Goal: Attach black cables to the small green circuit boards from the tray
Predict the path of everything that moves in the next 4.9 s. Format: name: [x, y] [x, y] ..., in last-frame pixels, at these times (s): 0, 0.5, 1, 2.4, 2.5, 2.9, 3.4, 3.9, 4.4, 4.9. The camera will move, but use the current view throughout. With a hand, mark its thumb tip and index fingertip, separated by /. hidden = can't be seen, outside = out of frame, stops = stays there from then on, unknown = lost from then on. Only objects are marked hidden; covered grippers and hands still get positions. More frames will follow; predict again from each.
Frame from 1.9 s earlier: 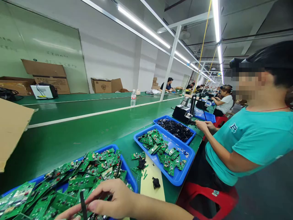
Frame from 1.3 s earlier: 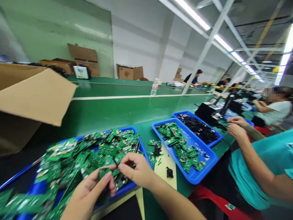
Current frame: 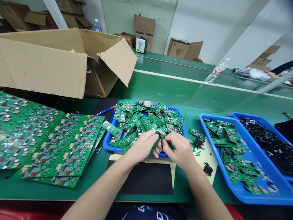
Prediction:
small green circuit board: [155, 142] [156, 142] hidden [165, 138] [165, 136] [166, 138] [165, 133] [166, 137] [161, 133] [167, 142]
thin black strip: [168, 142] [168, 136] hidden [169, 144] [177, 152] [177, 151] [168, 132] [170, 134] [166, 129] [172, 140]
left hand: [162, 135]/[165, 139] [161, 133]/[159, 144] [168, 146]/[163, 158] [159, 137]/[168, 130] [161, 137]/[167, 129] [167, 145]/[167, 136] [166, 143]/[165, 132] [166, 142]/[173, 138] [165, 136]/[168, 135] [169, 147]/[174, 140]
right hand: [166, 140]/[165, 146] [167, 137]/[164, 137] [175, 132]/[173, 123] [169, 141]/[166, 149] [169, 142]/[167, 150] [169, 140]/[170, 148] [167, 138]/[168, 130] [170, 136]/[171, 137] [173, 135]/[171, 135] [189, 133]/[195, 126]

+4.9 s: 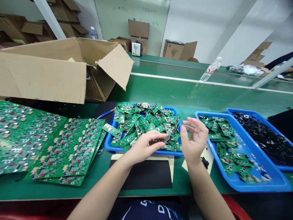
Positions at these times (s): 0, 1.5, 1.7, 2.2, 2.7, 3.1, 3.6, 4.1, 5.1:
small green circuit board: [164, 139] [164, 135] [164, 135] [134, 115] [165, 135] [167, 139] hidden hidden hidden
thin black strip: [168, 137] hidden hidden hidden [174, 124] [175, 120] [190, 115] [169, 117] [165, 109]
left hand: [165, 143]/[170, 137] [155, 135]/[165, 131] [156, 136]/[164, 131] [144, 122]/[142, 114] [166, 142]/[165, 131] [170, 146]/[166, 136] [148, 130]/[149, 122] [146, 133]/[151, 127] [150, 126]/[142, 117]
right hand: [183, 129]/[188, 123] [165, 136]/[167, 143] [166, 136]/[169, 144] [161, 148]/[165, 153] [176, 135]/[178, 120] [171, 138]/[172, 123] [188, 129]/[190, 117] [168, 129]/[170, 118] [159, 120]/[163, 111]

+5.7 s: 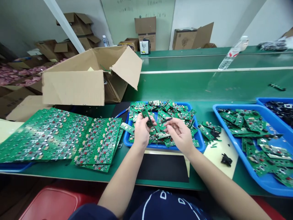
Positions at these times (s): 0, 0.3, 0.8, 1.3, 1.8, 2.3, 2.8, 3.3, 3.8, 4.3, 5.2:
small green circuit board: [147, 118] [155, 123] [156, 124] [164, 129] [162, 127] [167, 132] [167, 133] [164, 130] stops
thin black strip: [168, 120] [168, 123] [178, 110] [173, 121] [175, 120] [169, 128] [169, 129] [170, 125] stops
left hand: [151, 115]/[150, 116] [167, 124]/[164, 125] [167, 126]/[164, 128] [176, 134]/[173, 124] [166, 122]/[168, 127] [167, 128]/[168, 131] [169, 129]/[169, 132] [167, 125]/[166, 132] [167, 126]/[166, 132] [168, 127]/[168, 133] [168, 127]/[170, 129]
right hand: [168, 127]/[167, 124] [172, 127]/[167, 127] [174, 121]/[174, 113] [172, 121]/[173, 123] [177, 124]/[178, 125] [173, 132]/[175, 134] [173, 132]/[175, 135] [174, 126]/[175, 124] [174, 124]/[172, 126] [178, 121]/[177, 124] [173, 123]/[176, 127]

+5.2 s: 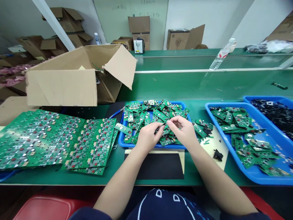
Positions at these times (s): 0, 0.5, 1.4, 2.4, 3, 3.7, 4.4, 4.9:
small green circuit board: [158, 129] [158, 129] [159, 121] [163, 121] [168, 127] [168, 125] [168, 125] [168, 132]
thin black strip: [164, 123] [164, 124] [162, 117] [168, 123] [170, 126] [170, 125] [169, 124] [171, 122]
left hand: [163, 127]/[165, 129] [164, 127]/[165, 128] [159, 124]/[162, 118] [162, 125]/[165, 117] [167, 133]/[169, 121] [170, 132]/[172, 120] [170, 131]/[171, 120] [169, 128]/[176, 129]
right hand: [168, 122]/[171, 126] [168, 122]/[169, 126] [166, 127]/[164, 120] [171, 124]/[171, 131] [172, 130]/[173, 135] [171, 123]/[173, 123] [172, 123]/[171, 126] [175, 123]/[174, 125]

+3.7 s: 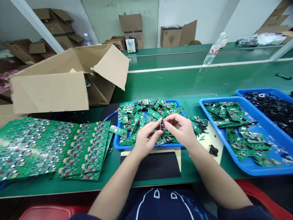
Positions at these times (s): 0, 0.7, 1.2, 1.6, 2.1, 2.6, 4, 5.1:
small green circuit board: [161, 125] [161, 125] [161, 132] [158, 133] [157, 133] [158, 132] hidden hidden
black sheet with yellow backing: [151, 166] [151, 166] [151, 166] [151, 166] [151, 166] [151, 166] [147, 174] [149, 174]
left hand: [162, 132]/[165, 119] [162, 131]/[164, 120] [161, 129]/[169, 128] [161, 128]/[167, 134] [159, 127]/[165, 125] [159, 122]/[164, 127] [132, 167]/[132, 165] [121, 175]/[118, 159]
right hand: [164, 123]/[166, 123] [164, 123]/[164, 125] [168, 122]/[167, 125] [168, 120]/[168, 117] [162, 125]/[160, 122] [162, 119]/[161, 122] [144, 169]/[138, 164] unknown

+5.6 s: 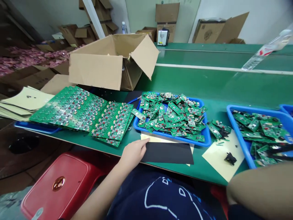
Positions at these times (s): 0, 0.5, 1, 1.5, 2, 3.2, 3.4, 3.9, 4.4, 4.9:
small green circuit board: hidden hidden [188, 96] [194, 90] [198, 97] [195, 91] [196, 90] [214, 100] [175, 70] [208, 88]
thin black strip: hidden outside [260, 79] [233, 74] [223, 78] [217, 84] [216, 82] [226, 90] [206, 43] [229, 74]
left hand: [142, 145]/[148, 141] [163, 119]/[160, 117] [191, 91]/[186, 91] [205, 77]/[219, 76] [207, 88]/[215, 96] [208, 79]/[219, 77] [210, 79]/[218, 82] [219, 99]/[208, 116] [182, 61]/[190, 56] [210, 98]/[220, 80]

